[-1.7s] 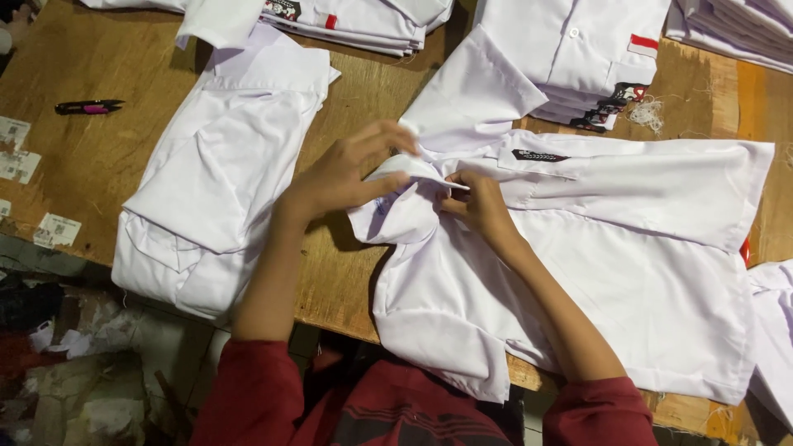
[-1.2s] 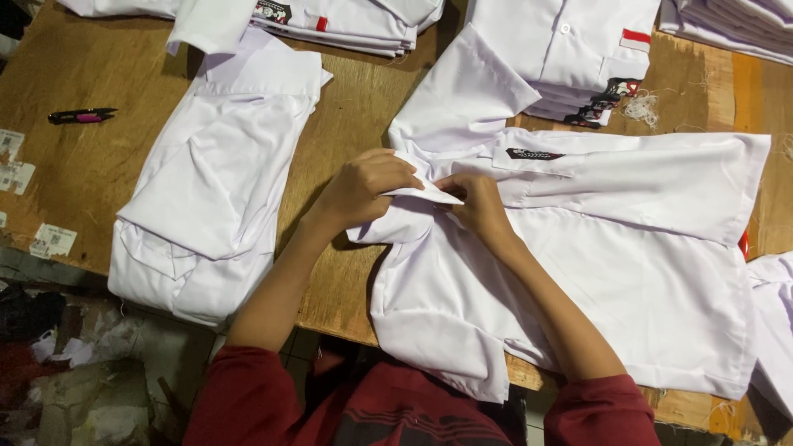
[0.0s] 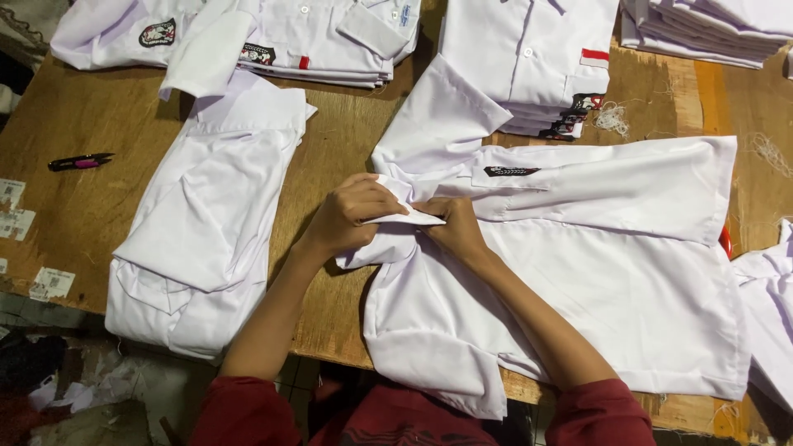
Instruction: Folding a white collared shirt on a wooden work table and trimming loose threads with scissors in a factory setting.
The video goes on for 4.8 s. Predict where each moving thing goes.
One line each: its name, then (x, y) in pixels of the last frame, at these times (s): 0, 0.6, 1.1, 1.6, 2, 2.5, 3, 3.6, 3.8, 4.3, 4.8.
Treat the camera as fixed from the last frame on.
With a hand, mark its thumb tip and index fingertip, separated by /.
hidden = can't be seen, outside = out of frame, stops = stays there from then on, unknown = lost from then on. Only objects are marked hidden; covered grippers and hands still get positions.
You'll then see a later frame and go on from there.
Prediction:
left hand: (372, 218)/(404, 214) (381, 217)/(402, 213) (382, 220)/(403, 215) (379, 216)/(402, 215) (383, 215)/(402, 214) (381, 213)/(404, 214) (383, 193)/(403, 191) (407, 203)/(424, 189) (404, 211)/(421, 196) (403, 209)/(412, 207) (369, 217)/(408, 204)
right hand: (412, 218)/(407, 211) (413, 221)/(405, 210) (403, 226)/(407, 209) (400, 223)/(417, 201) (401, 228)/(417, 202) (401, 228)/(420, 207) (402, 228)/(417, 201) (413, 212)/(418, 199) (422, 217)/(423, 207) (425, 203)/(424, 204) (413, 209)/(417, 194)

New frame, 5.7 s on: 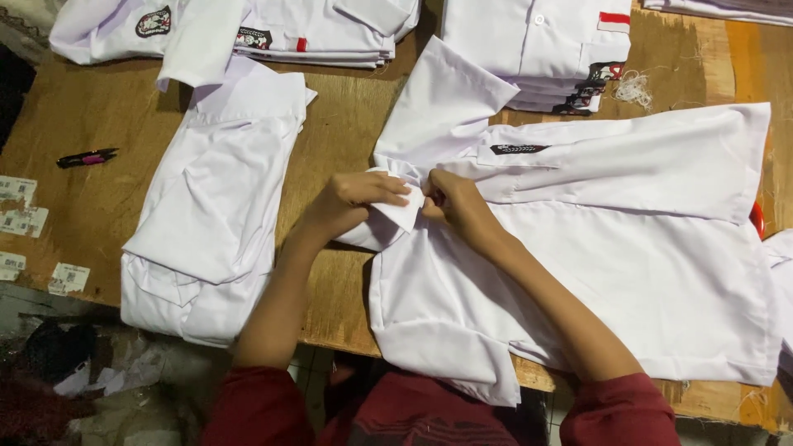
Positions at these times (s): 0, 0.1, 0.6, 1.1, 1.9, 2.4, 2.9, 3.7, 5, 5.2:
white short-sleeved collared shirt with pocket badge: (555, 223) (553, 223) (547, 229) (549, 233) (542, 232) stops
left hand: (367, 201)/(403, 206) (364, 187)/(384, 183) (334, 192)/(338, 194) (347, 237)/(333, 245) (425, 207)/(444, 183) (432, 219)/(445, 178) (429, 207)/(428, 201) (434, 209)/(433, 205) (439, 214)/(434, 211) (437, 215)/(432, 213)
right hand: (418, 206)/(428, 197) (420, 198)/(427, 192) (468, 241)/(464, 203) (466, 261)/(454, 225) (465, 216)/(468, 195) (488, 210)/(490, 202) (452, 212)/(457, 207) (452, 217)/(452, 210) stops

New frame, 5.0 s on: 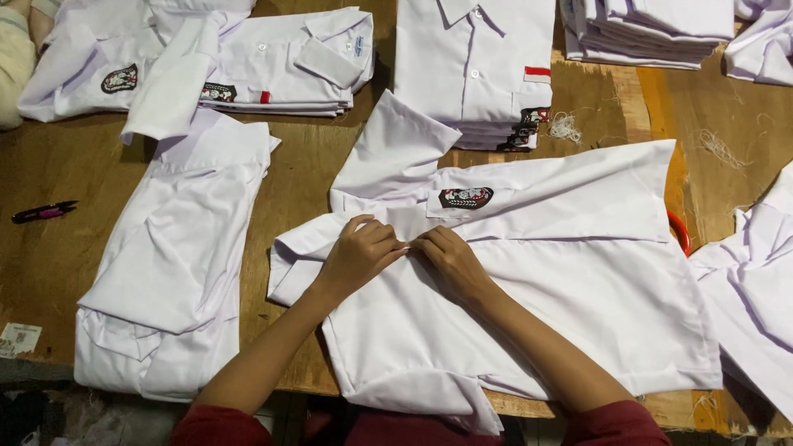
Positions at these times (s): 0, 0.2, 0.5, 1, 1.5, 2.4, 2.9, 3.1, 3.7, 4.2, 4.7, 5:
left hand: (403, 249)/(398, 247) (402, 250)/(397, 248) (403, 248)/(405, 238) (408, 247)/(400, 241) (404, 249)/(400, 246) (397, 248)/(396, 242) (451, 253)/(449, 233) (458, 244)/(451, 229) (455, 241)/(449, 236) stops
right hand: (414, 250)/(413, 247) (411, 250)/(411, 249) (414, 247)/(414, 248) (414, 243)/(417, 246) (413, 247)/(413, 244) (506, 241)/(498, 231) (468, 241)/(470, 236) (470, 244)/(470, 238) (468, 244)/(469, 238) (465, 250)/(467, 236) (466, 241)/(470, 233) (470, 243)/(465, 236)

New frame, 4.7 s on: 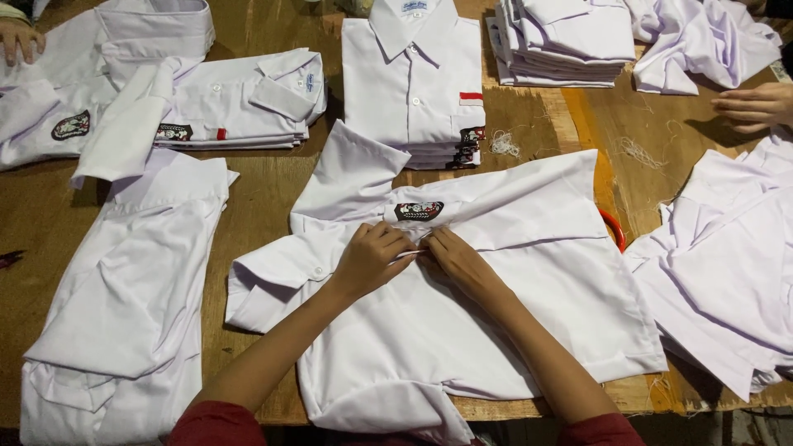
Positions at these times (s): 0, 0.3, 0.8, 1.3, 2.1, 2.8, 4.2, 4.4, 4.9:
right hand: (424, 254)/(426, 246) (425, 255)/(420, 249) (430, 255)/(423, 249) (427, 255)/(420, 251) (425, 251)/(422, 252) (474, 248)/(472, 243) stops

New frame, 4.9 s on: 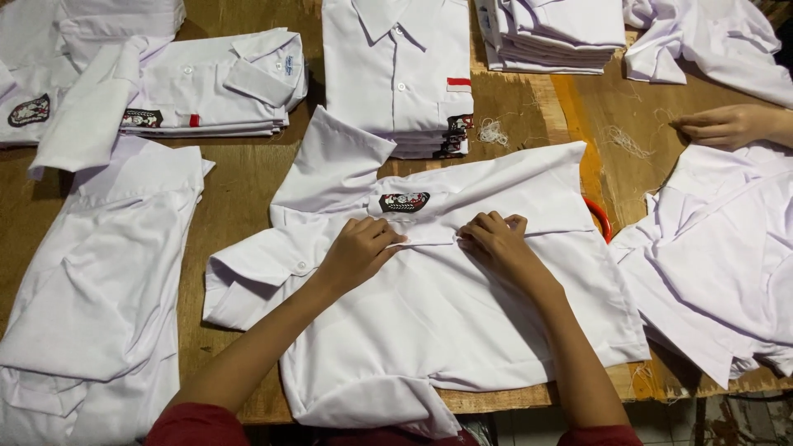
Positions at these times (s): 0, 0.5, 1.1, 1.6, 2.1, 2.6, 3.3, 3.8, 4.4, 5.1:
white short-sleeved collared shirt with pocket badge: (424, 255) (422, 255) (422, 254) (423, 255) (424, 254) (423, 255) (422, 256) (421, 254) (420, 255) (368, 268)
left hand: (400, 247)/(399, 241) (399, 247)/(399, 242) (400, 247)/(398, 244) (401, 246)/(399, 244) (400, 246)/(400, 243) (400, 250)/(400, 243) (462, 242)/(454, 235) (462, 238)/(455, 239) (455, 240)/(460, 232) (422, 264)/(435, 236)
right hand: (463, 245)/(461, 235) (463, 245)/(463, 236) (466, 240)/(459, 233) (465, 241)/(458, 237) (470, 235)/(463, 229) (470, 234)/(464, 232) (467, 242)/(466, 234) (468, 240)/(469, 237) (467, 238)/(468, 236) (494, 258)/(491, 232)

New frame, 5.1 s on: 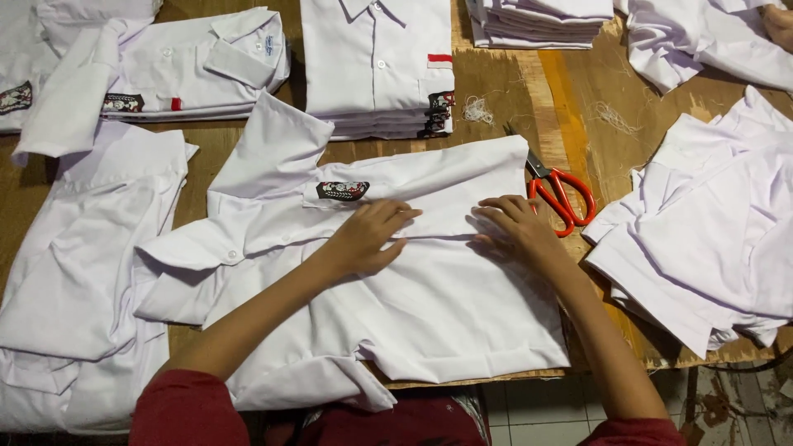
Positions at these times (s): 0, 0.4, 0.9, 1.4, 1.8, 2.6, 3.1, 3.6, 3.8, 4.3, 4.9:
left hand: (406, 243)/(418, 215) (433, 224)/(436, 215) (443, 229)/(444, 227) (434, 231)/(439, 231) (441, 228)/(442, 222) (440, 225)/(441, 226) (441, 225)/(440, 226) (451, 252)/(450, 218) (451, 251)/(451, 219) (448, 231)/(443, 228) (449, 235)/(446, 229)
right hand: (478, 236)/(475, 211) (462, 220)/(457, 220) (458, 229)/(462, 227) (459, 230)/(457, 225) (458, 235)/(458, 222) (466, 224)/(454, 217) (464, 222)/(454, 215) (473, 212)/(466, 206) (478, 213)/(473, 204) (511, 194)/(520, 184) (502, 228)/(497, 218)

